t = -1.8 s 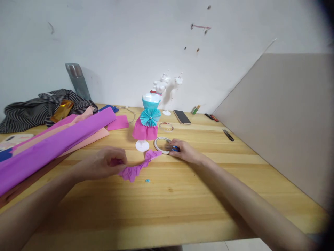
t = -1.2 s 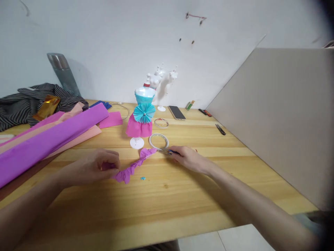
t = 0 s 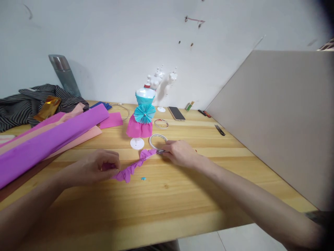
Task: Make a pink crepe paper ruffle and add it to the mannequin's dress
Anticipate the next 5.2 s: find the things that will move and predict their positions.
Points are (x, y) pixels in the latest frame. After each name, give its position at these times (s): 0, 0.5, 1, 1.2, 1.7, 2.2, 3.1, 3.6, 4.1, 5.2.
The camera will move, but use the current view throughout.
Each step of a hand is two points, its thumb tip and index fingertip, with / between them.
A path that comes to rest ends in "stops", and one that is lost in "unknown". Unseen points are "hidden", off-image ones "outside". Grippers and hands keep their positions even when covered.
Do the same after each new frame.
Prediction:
pink-purple crepe paper ruffle: (130, 171) (128, 172) (123, 168) (121, 169) (133, 167) (132, 157) (135, 162) (132, 156) (134, 153) (135, 147)
blue utility knife: (164, 153) (167, 154) (165, 165) (165, 166) (162, 171) stops
left hand: (119, 170)/(109, 176) (117, 167)/(106, 171) (114, 162)/(105, 165) (113, 162)/(106, 166) (122, 159)/(120, 161) (125, 155)/(128, 157) (122, 148)/(125, 152) (124, 142)/(127, 141) (127, 140)/(124, 144) (127, 144)/(126, 145)
right hand: (163, 153)/(163, 153) (165, 155)/(160, 154) (157, 157)/(155, 159) (139, 167)/(131, 156) (134, 166)/(136, 172) (136, 163)/(146, 164) (126, 155)/(136, 159) (130, 150)/(135, 157) (134, 146)/(137, 152) (147, 144)/(148, 147)

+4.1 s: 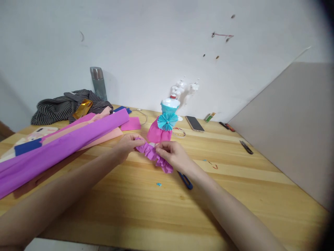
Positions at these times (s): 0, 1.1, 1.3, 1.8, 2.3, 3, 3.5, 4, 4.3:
pink-purple crepe paper ruffle: (154, 156) (154, 151) (154, 148) (155, 148) (154, 154) (156, 146) (154, 146) (151, 146) (151, 146)
left hand: (148, 143)/(145, 147) (147, 146)/(146, 148) (149, 143)/(146, 145) (150, 141)/(147, 145) (148, 144)/(146, 147) (145, 140)/(146, 140) (148, 138)/(144, 137) (147, 136)/(143, 139) (146, 136)/(141, 139)
right hand: (155, 150)/(156, 156) (165, 149)/(166, 153) (166, 148)/(166, 151) (168, 147)/(168, 151) (166, 152)/(166, 155) (166, 147)/(167, 153) (166, 148)/(166, 152) (164, 150)/(164, 153) (163, 151)/(164, 154)

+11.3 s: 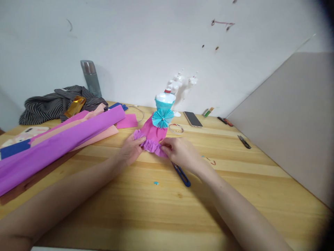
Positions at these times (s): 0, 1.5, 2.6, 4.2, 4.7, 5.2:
left hand: (149, 137)/(147, 131) (159, 145)/(155, 141) (159, 141)/(160, 131) (161, 147)/(160, 135) (153, 146)/(151, 140) (153, 135)/(153, 133)
right hand: (164, 147)/(161, 149) (169, 142)/(170, 147) (168, 139)/(169, 140) (168, 139)/(166, 142) stops

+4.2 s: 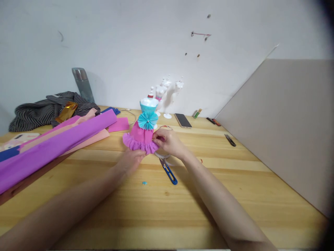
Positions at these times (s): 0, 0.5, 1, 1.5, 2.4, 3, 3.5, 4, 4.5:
pink-purple crepe paper ruffle: (141, 146) (141, 144) (141, 144) (137, 146) (136, 145) (134, 145) stops
small mannequin in teal and pink dress: (147, 123) (148, 120) (148, 121) (142, 120) (141, 121) (141, 120) stops
left hand: (149, 148)/(147, 137) (143, 148)/(141, 142) (143, 137)/(144, 136) (137, 142)/(134, 140) unknown
right hand: (155, 140)/(154, 143) (155, 140)/(153, 142) (155, 141)/(152, 143) (150, 144)/(146, 146) (153, 148)/(144, 149) (150, 149)/(145, 151) (144, 150)/(142, 152) (145, 148)/(142, 148) (147, 146)/(144, 146)

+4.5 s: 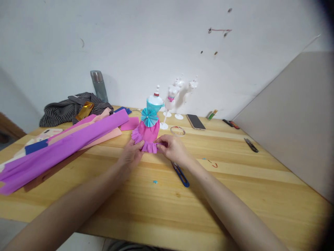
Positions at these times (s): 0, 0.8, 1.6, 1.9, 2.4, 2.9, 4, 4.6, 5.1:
left hand: (148, 140)/(144, 130) (143, 137)/(144, 135) (145, 139)/(145, 136) (145, 138)/(143, 137) (146, 140)/(143, 134) (149, 141)/(145, 130) (149, 142)/(148, 136) (148, 140)/(147, 140) (150, 142)/(149, 138)
right hand: (158, 145)/(155, 146) (153, 150)/(148, 150) (155, 154)/(146, 150) (156, 151)/(149, 150) (154, 145)/(157, 150) (155, 144)/(156, 147) stops

